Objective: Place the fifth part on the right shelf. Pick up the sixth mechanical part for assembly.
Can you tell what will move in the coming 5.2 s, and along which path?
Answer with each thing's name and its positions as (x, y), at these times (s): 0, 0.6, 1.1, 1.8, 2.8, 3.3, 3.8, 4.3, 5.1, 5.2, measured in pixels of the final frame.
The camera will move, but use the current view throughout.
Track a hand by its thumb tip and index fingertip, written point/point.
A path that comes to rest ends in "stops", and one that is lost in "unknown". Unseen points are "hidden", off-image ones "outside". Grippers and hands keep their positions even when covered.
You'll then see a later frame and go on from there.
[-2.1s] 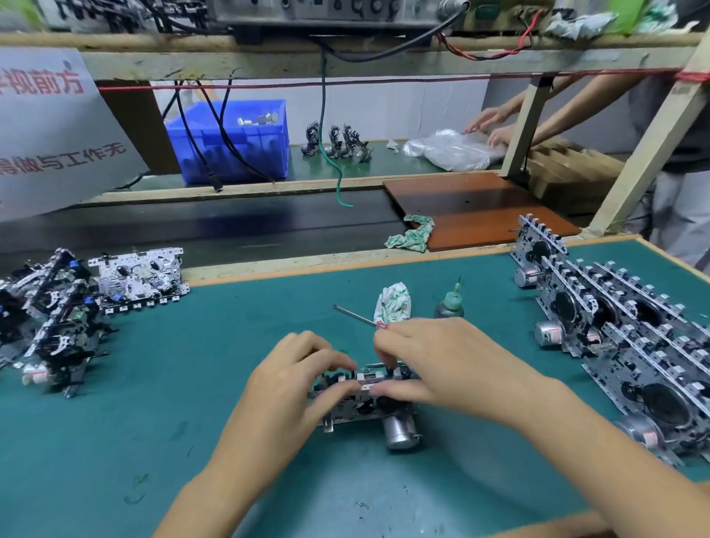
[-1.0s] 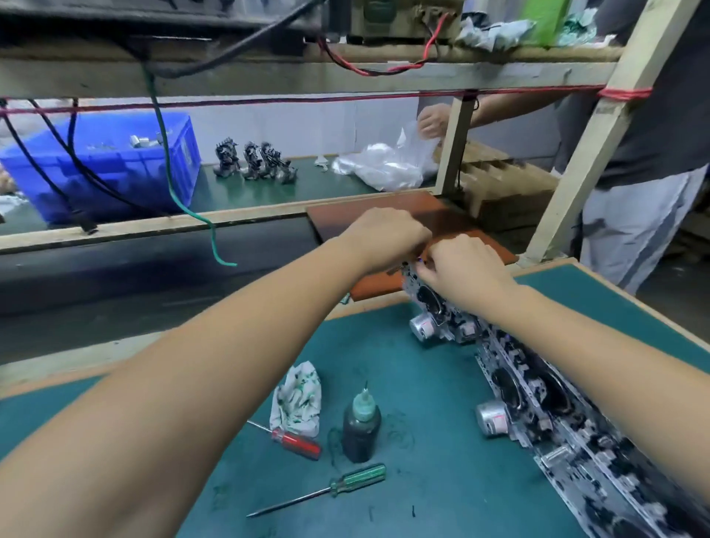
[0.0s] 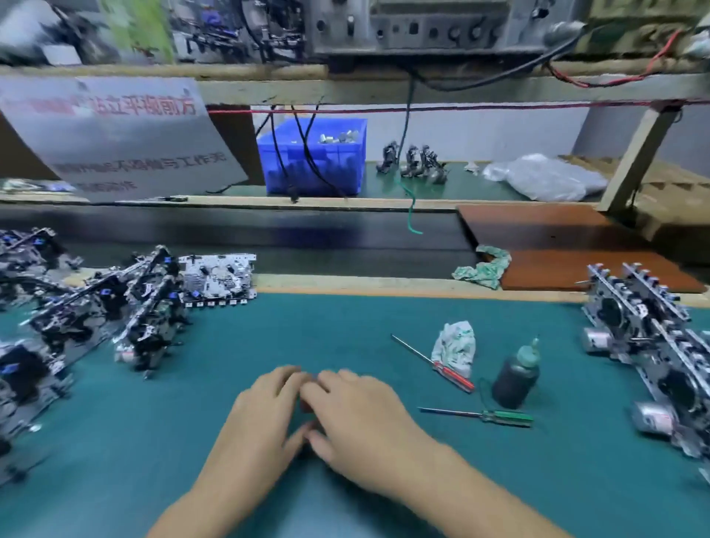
metal cassette mechanism with motor: (150, 325) (136, 337) (250, 362) (403, 446) (409, 445) (410, 449) (416, 457) (386, 362) (377, 362) (374, 360)
dark squeeze bottle with green nozzle: (516, 378) (516, 378) (516, 378) (516, 378) (516, 378) (516, 378) (519, 375) (511, 307) (462, 349) (457, 351)
left hand: (313, 428)/(317, 391) (154, 322)/(122, 304) (264, 382)/(271, 345) (391, 515)/(380, 376) (399, 533)/(382, 373) (397, 536)/(382, 373) (421, 456)/(398, 387) (385, 353)/(420, 345) (387, 366)/(416, 357) (391, 367)/(419, 358)
right hand: (305, 421)/(305, 390) (153, 304)/(133, 281) (296, 358)/(290, 356) (443, 446)/(446, 418) (450, 425)/(447, 431) (468, 414)/(476, 398) (499, 387)/(510, 368) (484, 308)/(496, 299) (471, 328)/(450, 343) (463, 330)/(443, 344)

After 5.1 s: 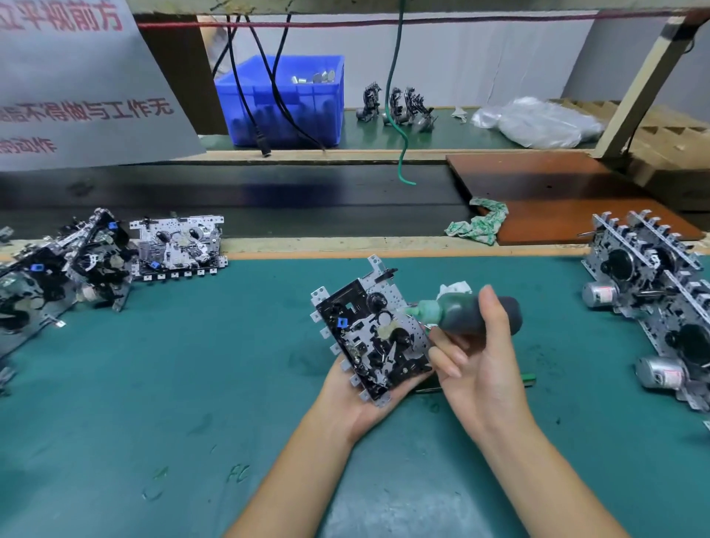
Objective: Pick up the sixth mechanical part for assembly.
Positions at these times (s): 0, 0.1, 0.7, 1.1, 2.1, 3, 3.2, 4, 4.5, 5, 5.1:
metal cassette mechanism with motor: (372, 333) (370, 332) (366, 331) (365, 331) (378, 340) (389, 377) (400, 346) (350, 333) (365, 342) (379, 355) (379, 355)
dark squeeze bottle with green nozzle: (468, 314) (463, 316) (444, 326) (441, 329) (516, 294) (511, 311) stops
green-handled screwdriver: (472, 385) (472, 385) (472, 385) (472, 385) (472, 385) (472, 385) (472, 385) (472, 385) (455, 347) (469, 409) (469, 412)
left hand: (381, 334)/(415, 324) (387, 336)/(419, 325) (391, 339)/(414, 330) (386, 335)/(410, 332) (379, 336)/(416, 320) (409, 354)/(396, 305) (314, 276)/(364, 285) (325, 287)/(386, 299) (331, 287)/(401, 311) (359, 304)/(413, 331) (359, 303)/(413, 331)
right hand: (481, 290)/(455, 308) (472, 293)/(447, 309) (447, 301)/(431, 329) (440, 302)/(419, 324) (492, 293)/(524, 278) (392, 421)/(398, 312) (399, 415)/(398, 315) (433, 373)/(427, 359) (425, 342)/(431, 366) (409, 361)/(429, 402) (410, 362)/(433, 406)

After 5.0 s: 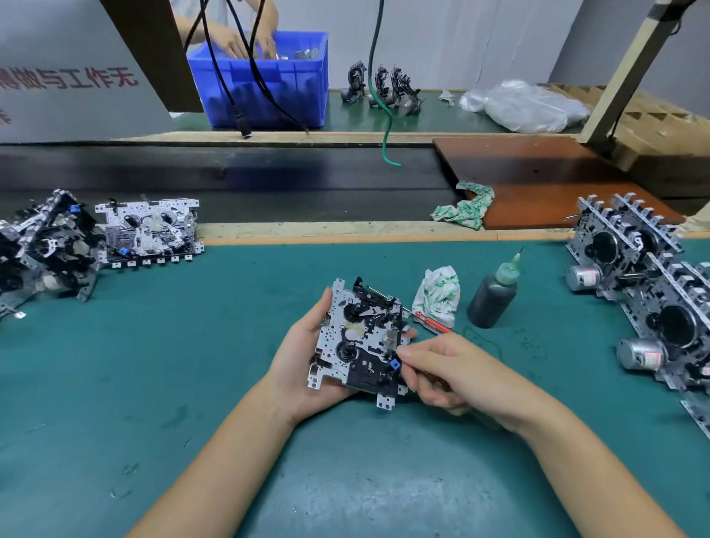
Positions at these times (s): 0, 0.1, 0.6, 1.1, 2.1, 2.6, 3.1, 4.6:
metal cassette mechanism with motor: (361, 342) (361, 342) (365, 343) (366, 344) (368, 339) (364, 386) (394, 402) (396, 398)
green-handled screwdriver: (449, 395) (449, 398) (457, 403) (459, 398) (484, 378) hidden hidden hidden
left hand: (340, 290)/(395, 316) (340, 289)/(396, 316) (343, 289)/(397, 321) (344, 289)/(396, 319) (303, 280)/(399, 323) (352, 292)/(404, 362) (393, 492)/(340, 443) (384, 435)/(313, 448)
right hand: (391, 347)/(411, 388) (392, 348)/(414, 392) (397, 347)/(424, 389) (395, 349)/(432, 395) (443, 320)/(446, 348) (405, 417)/(414, 358) (421, 452)/(466, 421) (421, 447)/(463, 426)

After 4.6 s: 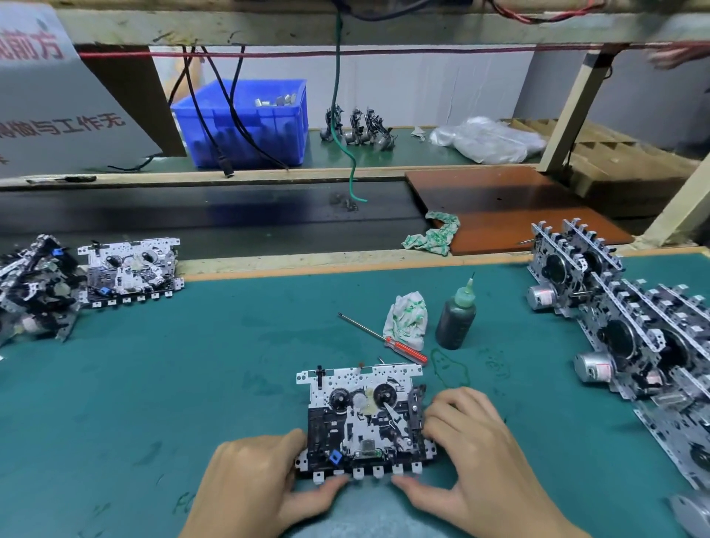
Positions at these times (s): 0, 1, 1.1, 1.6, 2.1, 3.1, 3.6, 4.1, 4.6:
metal cassette mechanism with motor: (364, 422) (363, 430) (362, 429) (360, 433) (350, 444) (365, 412) (370, 409) (371, 412) (368, 415)
left hand: (348, 457)/(284, 477) (363, 520)/(297, 486) (362, 517)/(293, 486) (365, 525)/(291, 498) (337, 474)/(274, 487) (382, 377)/(385, 367) (384, 374)/(392, 370) stops
right hand: (388, 469)/(430, 446) (388, 473)/(432, 449) (393, 466)/(434, 447) (385, 480)/(431, 451) (389, 463)/(426, 466) (364, 414)/(371, 379) (364, 415)/(376, 383) (401, 422)/(420, 412) (373, 413)/(376, 376)

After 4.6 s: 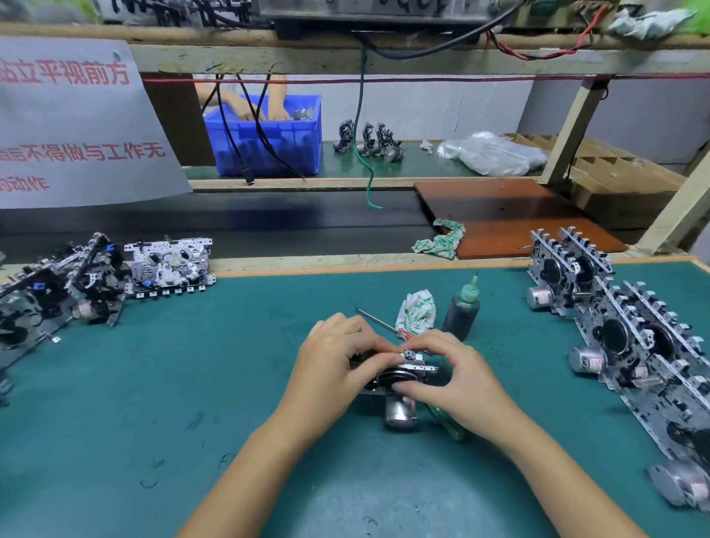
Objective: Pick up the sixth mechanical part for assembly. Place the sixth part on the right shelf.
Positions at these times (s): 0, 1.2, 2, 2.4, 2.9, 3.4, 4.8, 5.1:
metal cassette mechanism with motor: (390, 378) (377, 378) (600, 437) (641, 457) (637, 436) stops
metal cassette mechanism with motor: hidden hidden hidden hidden hidden outside (379, 383) (380, 381)
left hand: (401, 351)/(406, 352) (374, 356)/(379, 341) (617, 378)/(614, 369) (670, 398)/(666, 387) (430, 391)/(437, 369) outside (369, 450)/(375, 330) (372, 448)/(371, 328)
right hand: (390, 387)/(393, 355) (395, 353)/(412, 337) (616, 402)/(670, 438) (671, 428)/outside (430, 402)/(442, 394) (35, 449)/(15, 405) (413, 426)/(411, 389) (421, 431)/(417, 371)

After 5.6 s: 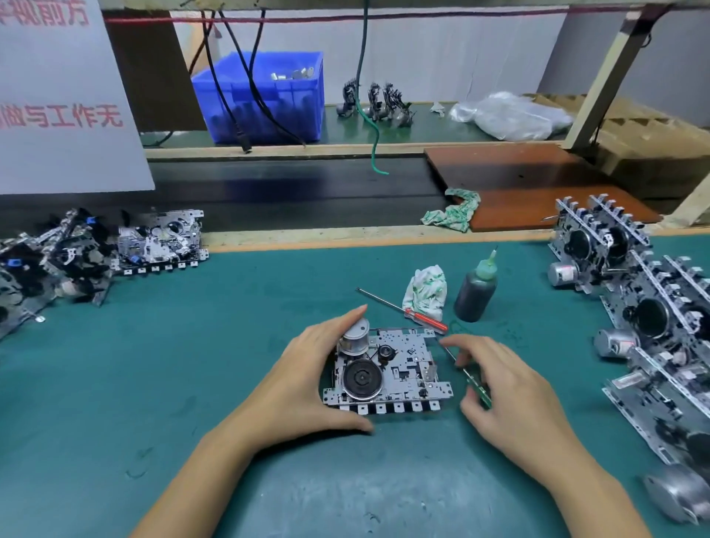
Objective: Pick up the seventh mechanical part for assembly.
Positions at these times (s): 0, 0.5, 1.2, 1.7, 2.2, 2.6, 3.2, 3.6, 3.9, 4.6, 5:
metal cassette mechanism with motor: (386, 369) (387, 374) (388, 380) (379, 379) (380, 330) (353, 332) (361, 346) (362, 347) (363, 349) stops
green-handled screwdriver: (475, 383) (475, 369) (480, 370) (480, 370) (480, 370) (450, 343) (448, 374) (448, 392) (445, 387) (455, 394) (456, 392)
left hand: (380, 434)/(371, 304) (377, 438)/(373, 309) (375, 450)/(370, 306) (377, 432)/(356, 291) (304, 291)/(389, 332) (324, 284)/(384, 298) (331, 295)/(394, 324) (335, 294)/(397, 325) (327, 296)/(395, 327) (339, 297)/(394, 324) (335, 299)/(396, 325)
right hand: (471, 395)/(437, 348) (466, 380)/(452, 351) (452, 351)/(443, 330) (386, 440)/(386, 337) (418, 340)/(327, 350) (425, 333)/(450, 337) (394, 349)/(408, 390) (394, 354)/(411, 391) (393, 352)/(413, 394) (391, 352)/(444, 388) (391, 346)/(439, 389)

